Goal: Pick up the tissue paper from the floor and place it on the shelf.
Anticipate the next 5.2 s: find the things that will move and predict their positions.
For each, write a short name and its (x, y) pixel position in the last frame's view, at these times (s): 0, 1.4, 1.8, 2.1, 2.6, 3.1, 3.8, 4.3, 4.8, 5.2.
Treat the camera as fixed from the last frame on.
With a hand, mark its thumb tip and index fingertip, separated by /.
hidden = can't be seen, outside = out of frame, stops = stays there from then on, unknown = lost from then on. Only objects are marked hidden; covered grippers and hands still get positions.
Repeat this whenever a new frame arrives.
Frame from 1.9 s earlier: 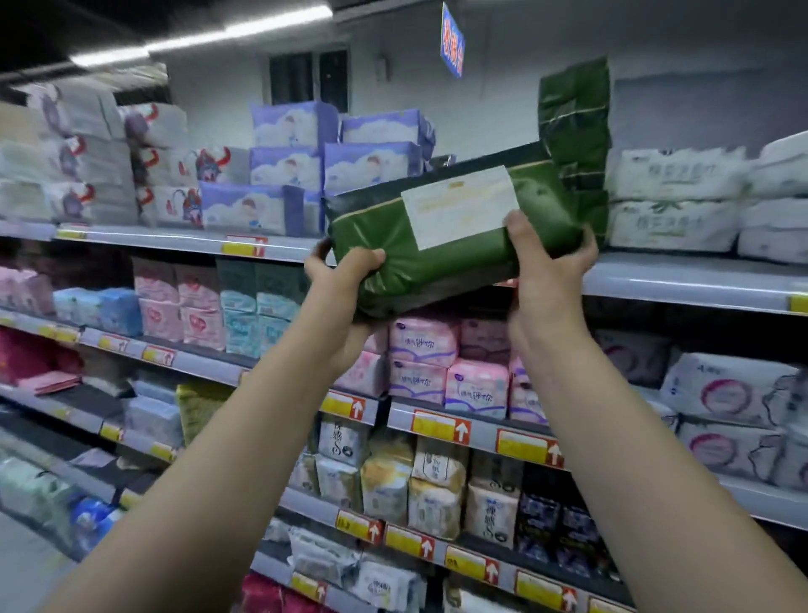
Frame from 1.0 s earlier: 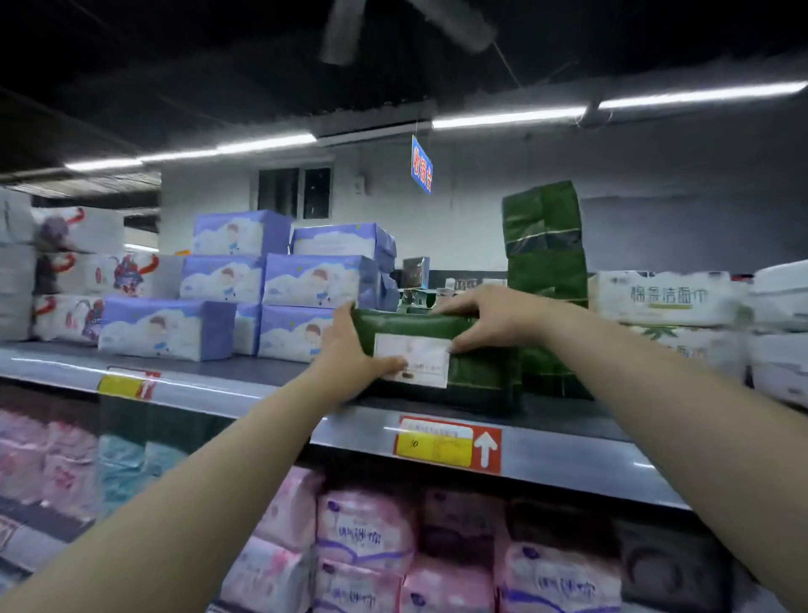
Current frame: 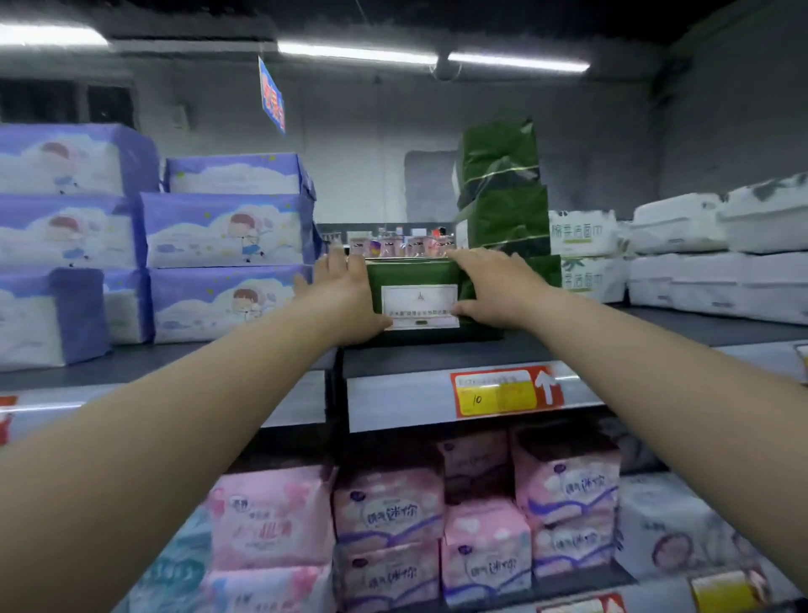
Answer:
dark green tissue pack with white label: (420, 300) hidden hidden hidden hidden hidden hidden hidden (432, 318) (432, 318)
dark green tissue pack with white label: hidden hidden hidden hidden hidden hidden hidden outside outside (516, 246)

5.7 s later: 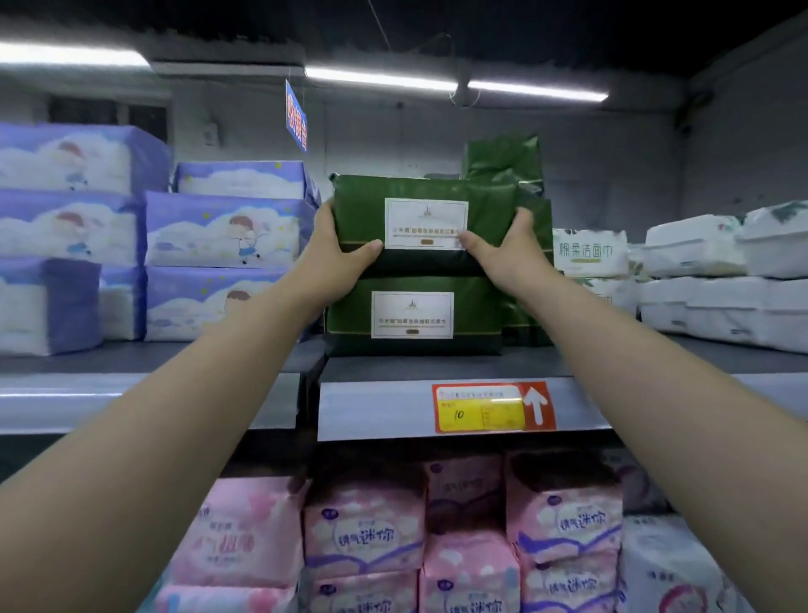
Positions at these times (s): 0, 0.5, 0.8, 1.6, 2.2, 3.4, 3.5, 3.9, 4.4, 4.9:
left hand: (379, 242)/(344, 206) (366, 254)/(333, 228) (409, 283)/(354, 235) outside unknown
right hand: (462, 226)/(515, 204) (451, 239)/(498, 223) (470, 283)/(504, 226) unknown

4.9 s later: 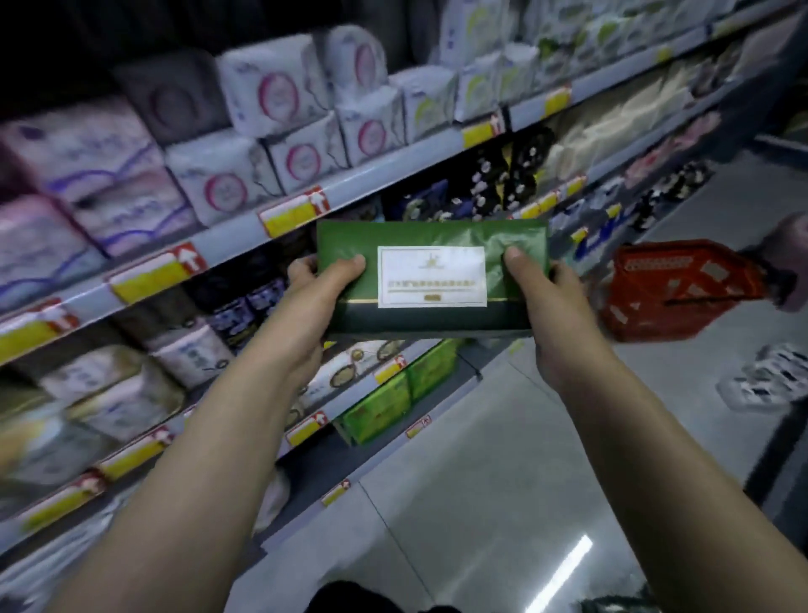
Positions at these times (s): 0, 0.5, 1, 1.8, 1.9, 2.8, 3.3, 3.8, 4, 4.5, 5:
dark green tissue pack with white label: (432, 278) (38, 152) outside hidden hidden hidden hidden hidden hidden hidden hidden
left hand: (355, 256)/(339, 258) outside outside unknown
right hand: (510, 244)/(519, 255) (148, 85)/(191, 95) outside unknown

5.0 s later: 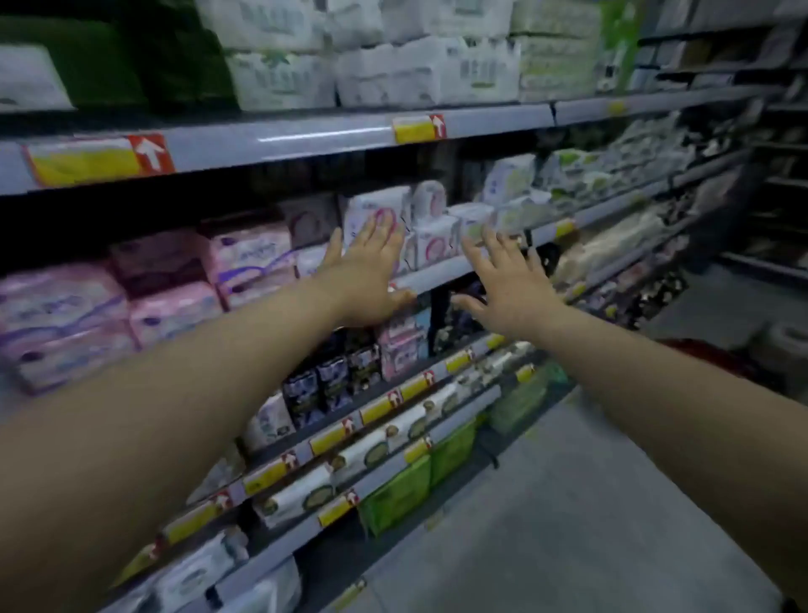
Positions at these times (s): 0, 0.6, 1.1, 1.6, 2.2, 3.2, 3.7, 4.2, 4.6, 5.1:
white and pale yellow leaf-print tissue pack: hidden outside outside outside outside outside (572, 477) (579, 321) (587, 240) (538, 150)
left hand: (416, 288)/(400, 218) (610, 481)/(617, 429) outside outside outside outside (564, 480)/(546, 461) (549, 312)/(524, 299) (549, 238)/(520, 229) (517, 180)/(476, 130)
right hand: (451, 293)/(465, 231) (643, 519)/(692, 494) outside outside outside outside (634, 554)/(657, 564) (634, 342)/(669, 349) (626, 235)/(645, 233) (588, 147)/(591, 130)

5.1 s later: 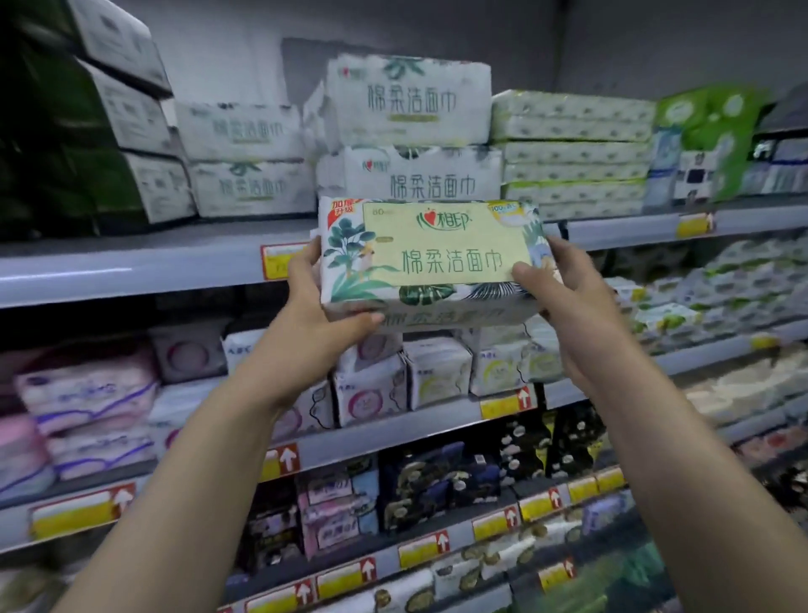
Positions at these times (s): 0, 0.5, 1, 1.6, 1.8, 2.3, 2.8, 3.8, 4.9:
white and pale yellow leaf-print tissue pack: (433, 263) (284, 159) (191, 173) (217, 182) (227, 181) (222, 173) (182, 154) hidden hidden
left hand: (376, 312)/(321, 233) (229, 206)/(149, 119) (123, 172)/(71, 124) (162, 192)/(147, 129) (162, 191)/(160, 136) (191, 195)/(159, 143) (207, 196)/(187, 136) outside/(694, 523) outside
right hand: (515, 264)/(529, 236) (358, 158)/(379, 114) (232, 169)/(266, 98) (278, 177)/(267, 164) (276, 183)/(272, 153) (262, 195)/(271, 158) (258, 192)/(267, 124) outside outside

